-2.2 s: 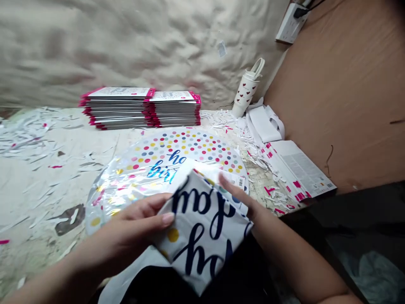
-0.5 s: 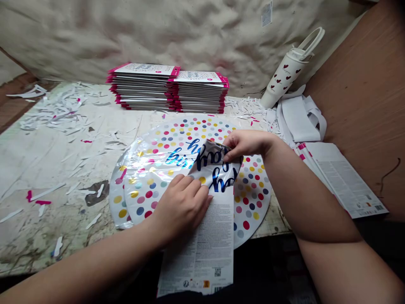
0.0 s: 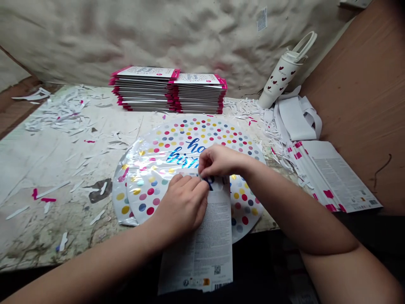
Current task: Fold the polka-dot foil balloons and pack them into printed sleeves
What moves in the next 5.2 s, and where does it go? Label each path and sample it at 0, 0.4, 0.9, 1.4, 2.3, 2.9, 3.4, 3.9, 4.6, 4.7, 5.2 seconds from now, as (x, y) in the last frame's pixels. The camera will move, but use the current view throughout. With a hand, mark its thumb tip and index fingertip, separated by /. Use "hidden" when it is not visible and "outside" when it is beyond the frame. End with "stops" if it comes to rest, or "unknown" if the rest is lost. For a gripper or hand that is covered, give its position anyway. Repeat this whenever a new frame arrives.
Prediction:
white printed sleeve with pink trim: (201, 236) (200, 209) (217, 221) (221, 227) (197, 192) (199, 182) (196, 181) (199, 184) (210, 177) (228, 199) (130, 55)
left hand: (205, 196)/(205, 198) (195, 186)/(196, 181) (197, 197)/(198, 206) (203, 203)/(202, 219) (170, 209)/(181, 202) (196, 210)/(193, 208) (187, 214)/(197, 222) (182, 204)/(187, 205) (185, 212)/(189, 195) (182, 216)/(192, 189) (128, 70)/(139, 63)
right hand: (206, 178)/(202, 178) (219, 187)/(209, 161) (222, 175)/(216, 174) (211, 194)/(203, 196) (227, 203)/(213, 200) (216, 208)/(214, 201) (205, 216)/(197, 204) (203, 233)/(194, 222) (246, 207)/(247, 180) (243, 200)/(241, 176) (235, 157)/(232, 146)

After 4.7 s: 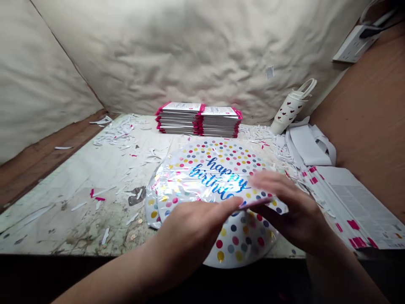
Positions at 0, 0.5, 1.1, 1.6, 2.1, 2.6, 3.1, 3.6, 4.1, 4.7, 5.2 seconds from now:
white printed sleeve with pink trim: (250, 203) (179, 101) (185, 105) stops
polka-dot foil birthday balloon: (216, 182) (216, 182) (219, 183) (219, 187) (220, 185) (219, 188) (213, 191) (217, 170) (217, 173) (215, 176) (212, 175)
left hand: (213, 214)/(224, 192) (178, 109)/(183, 104) (213, 257)/(218, 255) (217, 233)/(210, 233) (199, 227)/(208, 224) (166, 220)/(169, 192) (172, 227)/(188, 214) unknown
right hand: (261, 207)/(260, 187) (252, 174)/(250, 165) (246, 248)/(232, 240) (233, 253)/(226, 233) (223, 219)/(224, 225) (231, 228)/(227, 230) (278, 232)/(263, 209) (275, 178)/(271, 181) (264, 170)/(268, 176) (243, 195)/(246, 179) (254, 178)/(267, 169)

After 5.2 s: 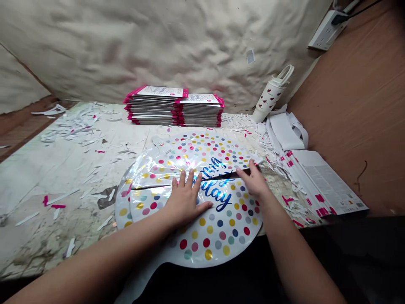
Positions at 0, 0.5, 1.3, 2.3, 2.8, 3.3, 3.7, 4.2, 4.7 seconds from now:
polka-dot foil birthday balloon: (195, 167) (168, 164) (167, 158) (188, 197) (196, 196) (195, 199) (197, 187) (188, 194) (195, 196)
right hand: (237, 166)/(249, 157) (164, 198)/(145, 185) (162, 189)/(161, 181) (216, 206)/(205, 204) (228, 216)/(215, 215) (235, 215)/(215, 214) (234, 165)/(231, 173) (225, 205)/(211, 205) (227, 212)/(225, 179)

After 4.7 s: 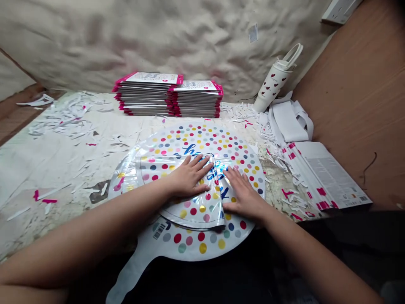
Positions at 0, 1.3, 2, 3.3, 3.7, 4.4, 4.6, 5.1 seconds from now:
polka-dot foil birthday balloon: (190, 190) (182, 181) (178, 178) (222, 182) (218, 181) (210, 167) (190, 159) (221, 213)
white printed sleeve with pink trim: (332, 174) (332, 174) (332, 174) (332, 174) (332, 174) (338, 169) (329, 163) (208, 166)
left hand: (211, 189)/(216, 165) (160, 195)/(167, 179) (188, 217)/(187, 191) (206, 194)/(204, 201) (207, 182)/(202, 189) (203, 183)/(201, 176) (188, 180)/(187, 172) (201, 213)/(202, 201)
right hand: (224, 206)/(221, 173) (217, 166)/(219, 178) (196, 172)/(198, 156) (236, 188)/(232, 190) (216, 186)/(213, 171) (313, 174)/(324, 167) (332, 171)/(330, 164) (230, 171)/(220, 197)

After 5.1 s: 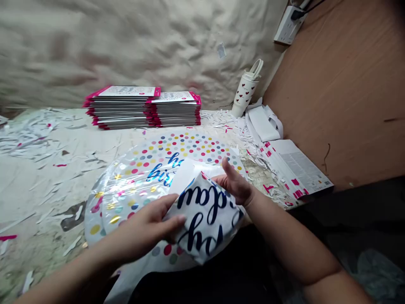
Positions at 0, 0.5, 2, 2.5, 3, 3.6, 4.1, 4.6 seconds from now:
polka-dot foil birthday balloon: (206, 217) (229, 156) (188, 181) (186, 183) (183, 185) hidden hidden hidden
white printed sleeve with pink trim: (189, 173) (209, 188) (193, 229) (195, 248) (186, 174) (196, 227) (197, 230) (197, 234)
left hand: (185, 219)/(187, 208) (228, 213)/(225, 198) (192, 195)/(191, 199) (194, 202)/(193, 205) (187, 208)/(158, 172) (178, 205)/(176, 230) (184, 212)/(179, 241) (186, 213)/(184, 243)
right hand: (210, 175)/(205, 201) (230, 156)/(231, 153) (188, 176)/(187, 171) (203, 187)/(198, 194) (204, 201)/(199, 179) (204, 168)/(201, 172) (190, 199)/(186, 203) (188, 201)/(183, 206)

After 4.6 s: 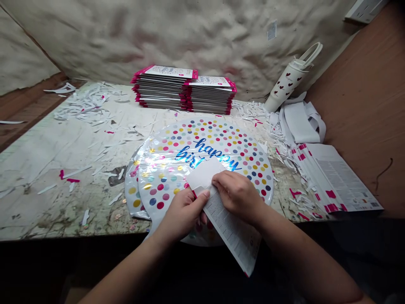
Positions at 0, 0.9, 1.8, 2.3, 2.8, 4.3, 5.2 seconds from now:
white printed sleeve with pink trim: (227, 215) (207, 176) (213, 168) (213, 161) (214, 163) (214, 111) (168, 69)
left hand: (213, 194)/(209, 220) (182, 179)/(193, 174) (208, 206)/(212, 200) (211, 181)/(200, 167) (204, 186)/(205, 191) (172, 119)/(182, 106) (198, 234)/(207, 236)
right hand: (216, 184)/(210, 187) (246, 187)/(225, 175) (230, 202)/(225, 198) (228, 192)/(215, 176) (219, 194)/(212, 184) (260, 139)/(261, 123) (244, 221)/(228, 217)

